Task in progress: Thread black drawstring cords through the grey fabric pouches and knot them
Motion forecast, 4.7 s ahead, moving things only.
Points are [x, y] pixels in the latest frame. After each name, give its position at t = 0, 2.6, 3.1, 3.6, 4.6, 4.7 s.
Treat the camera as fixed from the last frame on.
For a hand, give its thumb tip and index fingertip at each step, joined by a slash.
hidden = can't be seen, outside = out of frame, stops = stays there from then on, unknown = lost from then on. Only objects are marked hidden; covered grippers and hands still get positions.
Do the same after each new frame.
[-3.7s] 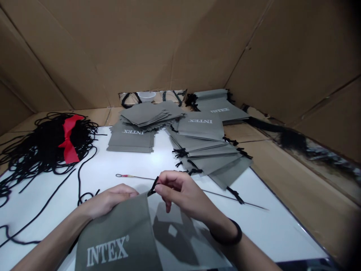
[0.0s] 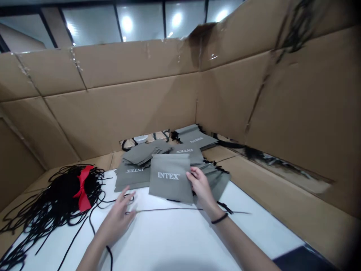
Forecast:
grey INTEX fabric pouch: [170, 178] [156, 195] stops
black drawstring cord: [93, 224] [88, 236] stops

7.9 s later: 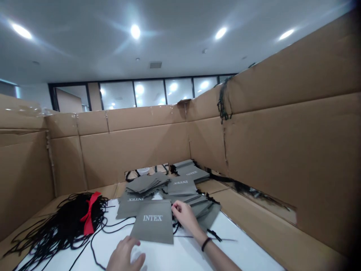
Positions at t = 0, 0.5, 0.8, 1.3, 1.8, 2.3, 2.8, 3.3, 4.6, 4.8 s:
grey INTEX fabric pouch: [153, 221] [151, 219] [142, 223] [107, 265] [113, 257] [112, 263] [112, 259] [113, 258] [116, 256] [116, 256]
black drawstring cord: [176, 227] [175, 219] [171, 223] [165, 213] [161, 214] [160, 216] [160, 216] [160, 212] [158, 223] [157, 228]
long wire threading needle with red-wrapped eye: [184, 236] [184, 236] [184, 236] [184, 236] [186, 237] [185, 241] [194, 249] [193, 237] [175, 243] [173, 246]
left hand: [141, 252]/[142, 245] [173, 235]/[166, 223] [154, 229]/[157, 232] [72, 264]/[80, 259] outside outside/[147, 259] [141, 267]/[146, 262] [144, 266]/[147, 263] [121, 251]/[123, 249] [121, 252]/[123, 249]
right hand: [173, 206]/[173, 211] [177, 206]/[176, 203] [174, 205]/[175, 203] [176, 212]/[173, 211] [156, 238]/[155, 241] [155, 243]/[153, 246] [157, 241]/[155, 244] [166, 221]/[163, 224] [131, 245]/[130, 248] [125, 249]/[124, 251]

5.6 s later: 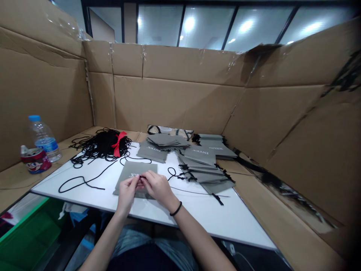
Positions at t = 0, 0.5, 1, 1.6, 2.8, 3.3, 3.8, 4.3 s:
long wire threading needle with red-wrapped eye: [185, 191] [185, 191] [185, 191] [186, 190] [190, 191] [190, 188] [218, 199] [212, 203]
left hand: [140, 175]/[144, 178] [141, 176]/[144, 175] [140, 178]/[141, 173] [142, 176]/[141, 176] [142, 191]/[149, 171] [149, 186]/[154, 185] [150, 194]/[155, 183] [152, 199]/[155, 192]
right hand: [143, 179]/[141, 179] [144, 178]/[142, 178] [143, 180]/[142, 181] [144, 181]/[144, 178] [153, 183]/[156, 189] [155, 186]/[158, 192] [177, 180]/[176, 185] [169, 195]/[170, 199]

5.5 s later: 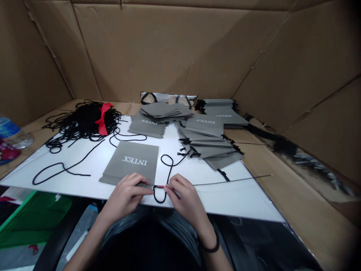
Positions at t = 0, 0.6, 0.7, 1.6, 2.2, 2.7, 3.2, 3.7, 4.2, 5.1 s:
grey INTEX fabric pouch: [131, 163] [132, 163] [132, 163] [134, 162] [135, 163] [137, 162] [139, 165] [139, 164] [137, 166] [137, 167]
long wire threading needle with red-wrapped eye: [212, 184] [209, 183] [210, 183] [215, 193] [217, 197] [216, 200] [218, 201] [219, 203] [219, 204] [223, 211]
left hand: [140, 190]/[155, 194] [145, 188]/[152, 181] [146, 188]/[153, 183] [145, 187]/[154, 177] [146, 192]/[153, 178] [139, 192]/[153, 181] [141, 189]/[152, 185] [140, 188]/[152, 185] [143, 191]/[151, 186] [142, 193]/[151, 188]
right hand: [168, 186]/[168, 193] [163, 188]/[161, 192] [167, 188]/[162, 187] [196, 192]/[192, 196] [194, 196]/[189, 196] [194, 197]/[189, 201] [197, 198]/[194, 203] [199, 199]/[196, 203] [199, 201]/[194, 204] [198, 204]/[191, 206]

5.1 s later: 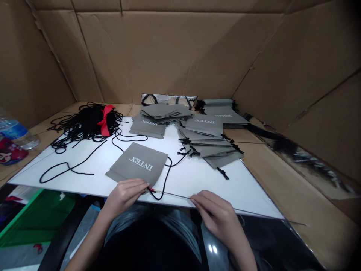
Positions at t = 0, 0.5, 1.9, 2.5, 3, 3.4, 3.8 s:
grey INTEX fabric pouch: [139, 165] [140, 165] [141, 167] [144, 170] [142, 170] [146, 168] [152, 168]
black drawstring cord: [168, 172] [168, 172] [171, 173] [178, 178] [179, 181] [178, 187] [181, 187]
long wire threading needle with red-wrapped eye: [221, 206] [226, 211] [195, 204] [198, 209] [182, 203] [170, 202] [183, 196]
left hand: [143, 190]/[151, 186] [144, 190]/[152, 186] [145, 189]/[150, 188] [146, 190]/[152, 191] [150, 194]/[157, 192] [154, 195]/[161, 193] [118, 170]/[115, 163]
right hand: [197, 201]/[190, 202] [193, 200]/[186, 202] [203, 205]/[200, 210] [208, 212]/[203, 213] [189, 202]/[186, 202] [176, 202]/[177, 213] [190, 201]/[188, 203]

